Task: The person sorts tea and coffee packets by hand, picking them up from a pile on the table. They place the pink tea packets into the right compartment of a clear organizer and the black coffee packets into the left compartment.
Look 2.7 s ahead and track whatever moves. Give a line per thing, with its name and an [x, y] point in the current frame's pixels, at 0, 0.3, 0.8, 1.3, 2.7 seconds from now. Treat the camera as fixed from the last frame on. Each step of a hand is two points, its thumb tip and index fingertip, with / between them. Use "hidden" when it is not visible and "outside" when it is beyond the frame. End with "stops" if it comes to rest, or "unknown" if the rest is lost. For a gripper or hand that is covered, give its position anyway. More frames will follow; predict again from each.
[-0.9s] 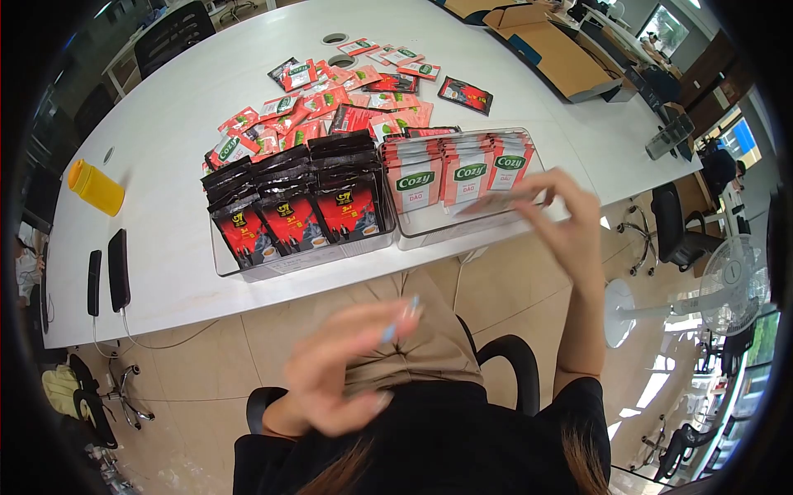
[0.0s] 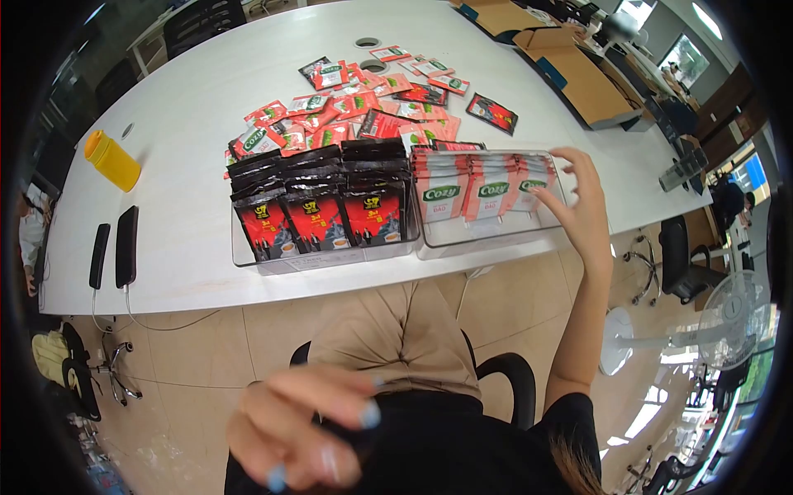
black and red coffee packet: hidden hidden [249, 140] [253, 88] [380, 97]
black and red coffee packet: [383, 126] [383, 126] [383, 126] [383, 126] [396, 96]
left hand: [329, 469]/[245, 449] [214, 212]/[207, 170] [253, 148]/[257, 122] [245, 105]/[251, 87] [363, 103]/[378, 92]
right hand: [541, 189]/[557, 156] [593, 177]/[563, 168] [589, 179]/[558, 173] [578, 178]/[556, 174] [536, 124]/[532, 119]

